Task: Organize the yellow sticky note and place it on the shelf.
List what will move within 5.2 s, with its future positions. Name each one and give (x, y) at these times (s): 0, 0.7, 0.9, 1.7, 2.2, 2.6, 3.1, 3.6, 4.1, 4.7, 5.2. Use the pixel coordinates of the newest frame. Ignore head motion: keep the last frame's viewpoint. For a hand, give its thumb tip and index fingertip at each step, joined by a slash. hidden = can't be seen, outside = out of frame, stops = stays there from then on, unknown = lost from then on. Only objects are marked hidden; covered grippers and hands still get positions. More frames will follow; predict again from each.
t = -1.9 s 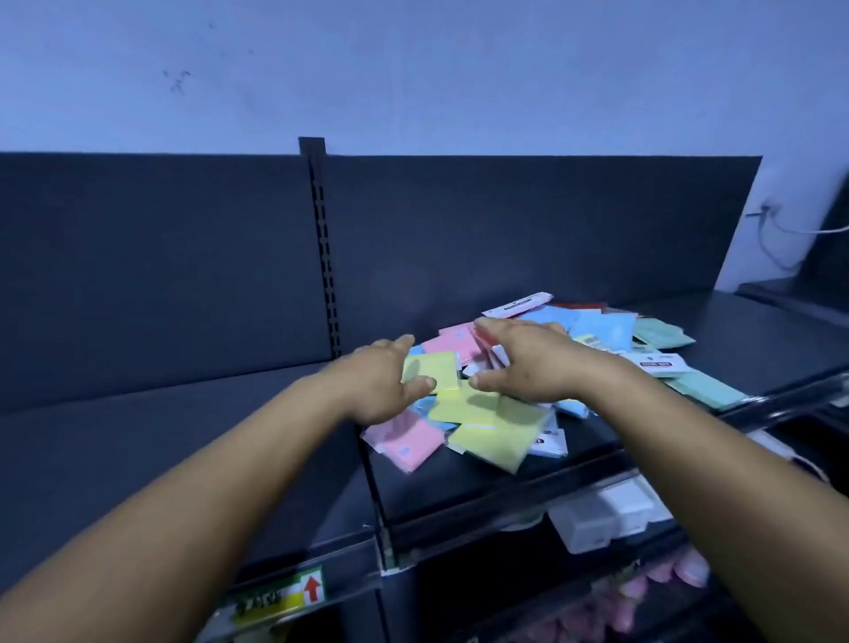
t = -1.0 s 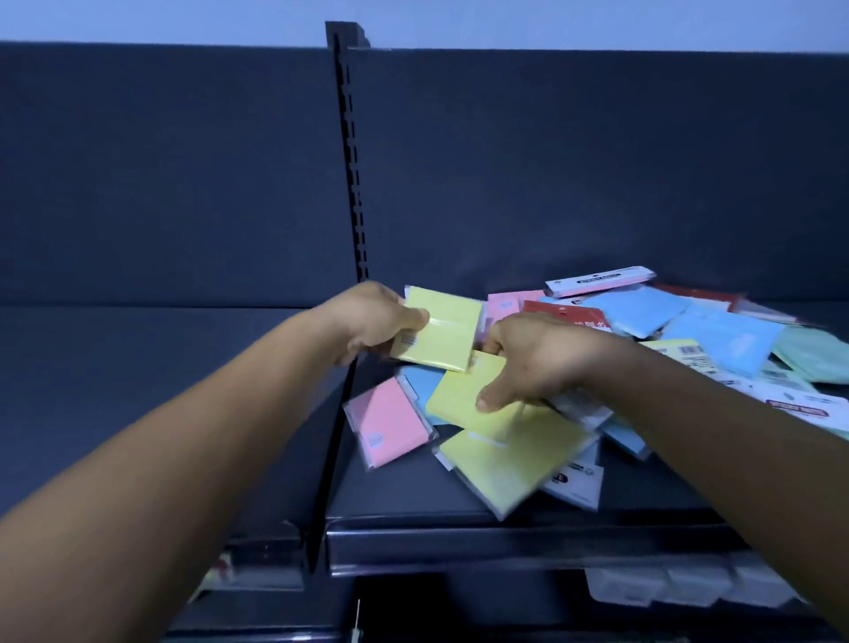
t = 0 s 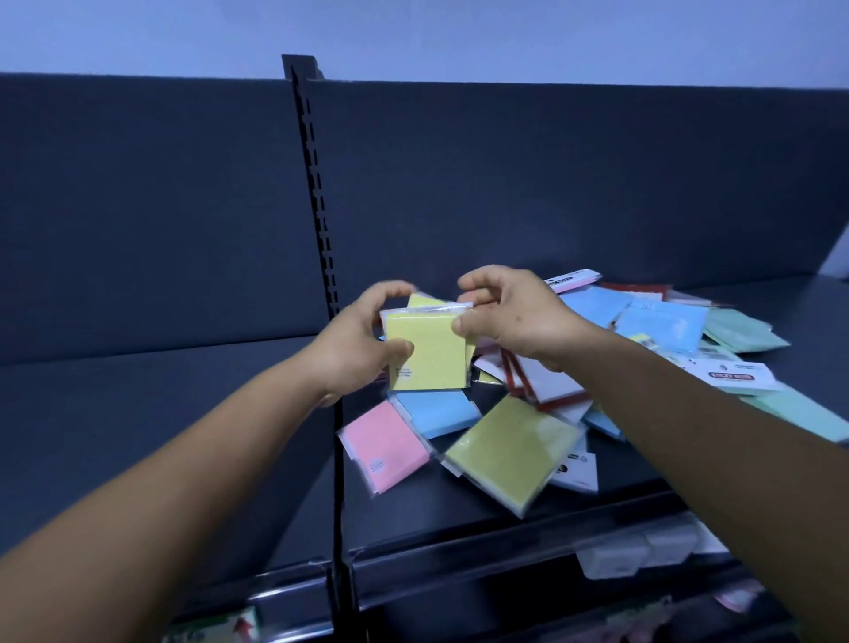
stack of yellow sticky note packs: (427, 349) (407, 341) (403, 349) (408, 359) (384, 364) (387, 363) (199, 367) outside outside outside outside
left hand: (410, 344)/(419, 299) (378, 336)/(383, 318) (372, 343)/(377, 327) (379, 356)/(382, 335) (356, 360)/(364, 339) (364, 364)/(357, 329) (189, 357)/(178, 339) outside outside outside outside
right hand: (449, 330)/(458, 284) (423, 343)/(429, 316) (466, 388)/(469, 359) (475, 399)/(475, 385) (480, 265)/(452, 261) (392, 359)/(403, 330) (256, 359)/(265, 334) outside outside outside outside

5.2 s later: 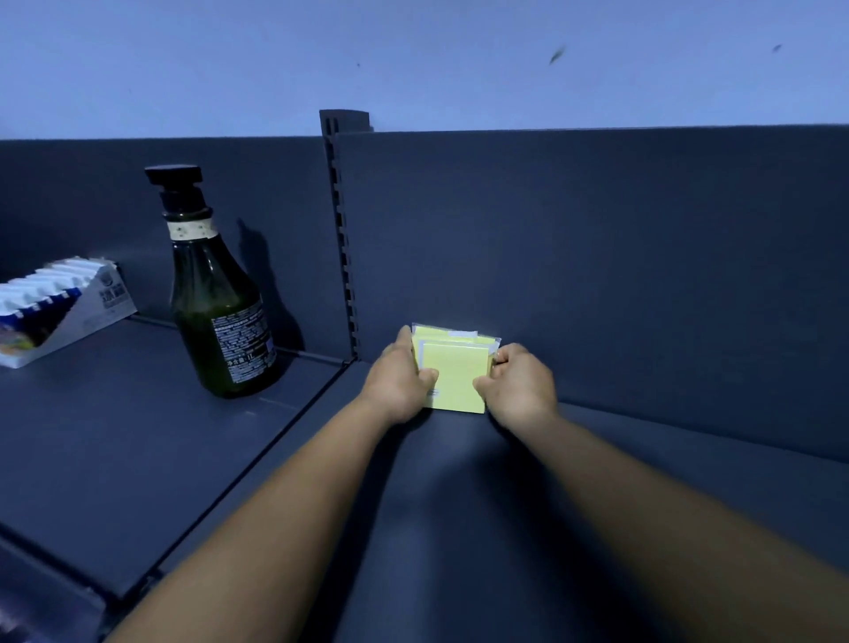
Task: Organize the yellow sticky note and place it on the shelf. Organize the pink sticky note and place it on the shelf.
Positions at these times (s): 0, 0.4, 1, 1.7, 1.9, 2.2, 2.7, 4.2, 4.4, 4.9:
stack of yellow sticky note packs: (454, 373) (468, 377) (438, 410) stops
stack of pink sticky note packs: outside outside outside outside hidden outside outside outside outside (610, 427)
left hand: (432, 369)/(410, 330) (475, 358)/(439, 292) outside unknown
right hand: (483, 379)/(489, 367) (512, 381)/(543, 349) outside unknown

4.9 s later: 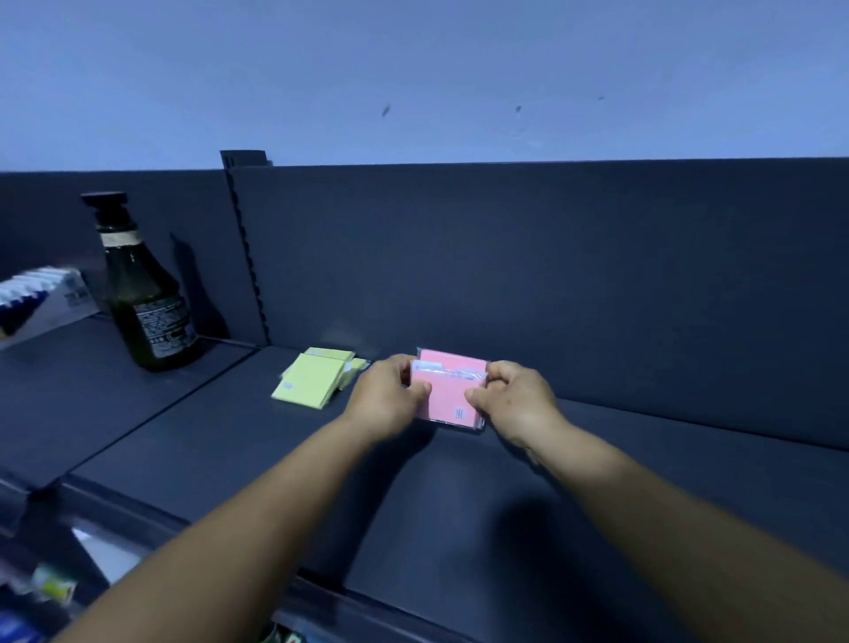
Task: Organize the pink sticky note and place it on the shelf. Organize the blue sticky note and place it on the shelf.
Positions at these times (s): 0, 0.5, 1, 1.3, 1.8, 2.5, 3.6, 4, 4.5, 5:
stack of pink sticky note packs: (448, 388) (428, 368) (438, 385) (424, 391) stops
left hand: (423, 381)/(427, 367) (414, 367)/(398, 337) (451, 369)/(429, 315) (571, 403)/(553, 348) outside outside outside outside outside outside
right hand: (465, 392)/(468, 385) (441, 363)/(453, 368) (477, 365)/(503, 339) (583, 399)/(610, 367) outside outside outside outside outside outside

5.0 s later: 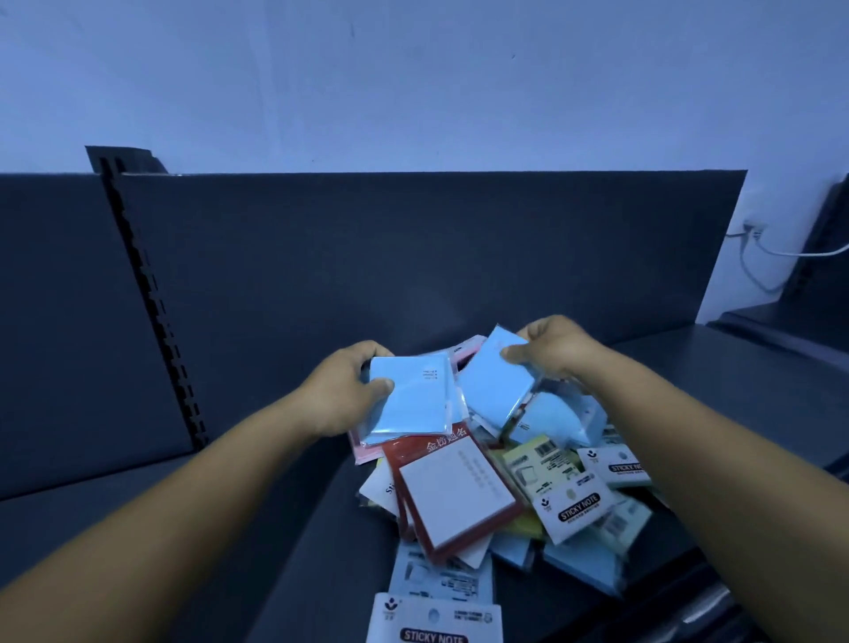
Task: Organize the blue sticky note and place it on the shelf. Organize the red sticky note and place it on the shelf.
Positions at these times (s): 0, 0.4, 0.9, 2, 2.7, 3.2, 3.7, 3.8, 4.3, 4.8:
stack of blue sticky note packs: (411, 395) (411, 375) (162, 476) outside outside stops
stack of red and white sticky note packs: (451, 488) (451, 488) (451, 488) (451, 488) (451, 488) (451, 488) (451, 488) (456, 483) (420, 453) (396, 407)
left hand: (387, 377)/(394, 372) (372, 367)/(373, 356) (69, 485)/(67, 441) outside outside (199, 484)/(184, 419) (402, 469)/(382, 426) (425, 471)/(404, 435) (391, 441)/(357, 381) (352, 385)/(364, 383)
right hand: (500, 353)/(514, 356) (461, 345)/(442, 343) (166, 484)/(169, 450) outside outside (219, 475)/(257, 413) (399, 486)/(432, 404) (417, 493)/(450, 407) (424, 429)/(436, 403) (432, 353)/(431, 361)

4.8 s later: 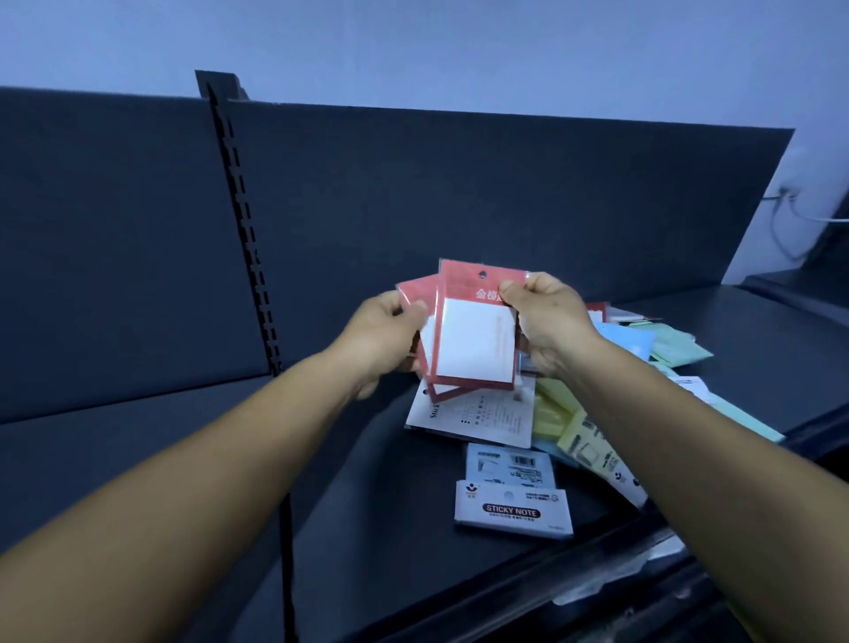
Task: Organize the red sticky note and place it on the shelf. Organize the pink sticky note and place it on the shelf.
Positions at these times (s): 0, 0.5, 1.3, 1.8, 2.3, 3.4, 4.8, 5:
stack of red and white sticky note packs: (472, 329) (376, 352) (341, 349) (259, 372) outside outside stops
stack of pink sticky note packs: (435, 344) (435, 344) (435, 344) (435, 344) (435, 344) (435, 344) (435, 344) (449, 373)
left hand: (428, 311)/(436, 311) (356, 348)/(351, 325) (308, 345)/(310, 323) (211, 366)/(214, 351) outside (89, 390)/(67, 313) (497, 325)/(483, 326) (466, 314)/(469, 323)
right hand: (497, 286)/(497, 294) (457, 447)/(445, 374) (471, 294)/(449, 293) (295, 324)/(270, 337) outside (109, 387)/(156, 331) (525, 330)/(520, 331) (526, 334)/(521, 343)

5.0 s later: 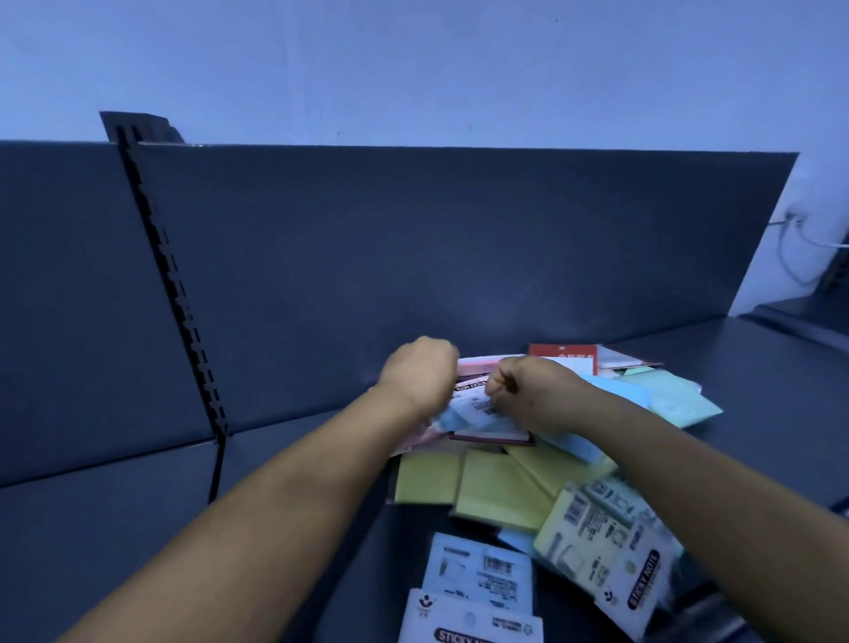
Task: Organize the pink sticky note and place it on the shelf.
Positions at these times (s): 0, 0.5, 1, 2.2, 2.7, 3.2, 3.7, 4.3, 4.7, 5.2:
stack of pink sticky note packs: (418, 435) (338, 401) (291, 466) (316, 466) (344, 450) (315, 454) (319, 495) (318, 499) (315, 500) (302, 459)
left hand: (437, 368)/(440, 377) (296, 368)/(305, 373) (231, 432)/(255, 436) (297, 451)/(290, 438) (351, 419)/(342, 385) (273, 410)/(297, 408) (309, 488)/(289, 453) (303, 427)/(289, 376) (302, 457)/(263, 456) (286, 477)/(271, 441)
right hand: (503, 394)/(497, 404) (426, 415)/(413, 393) (404, 452)/(399, 425) (389, 410)/(393, 395) (392, 378)/(394, 388) (421, 438)/(426, 394) (424, 444)/(421, 396) (320, 366)/(300, 367) (348, 359)/(344, 356) (336, 392)/(325, 401)

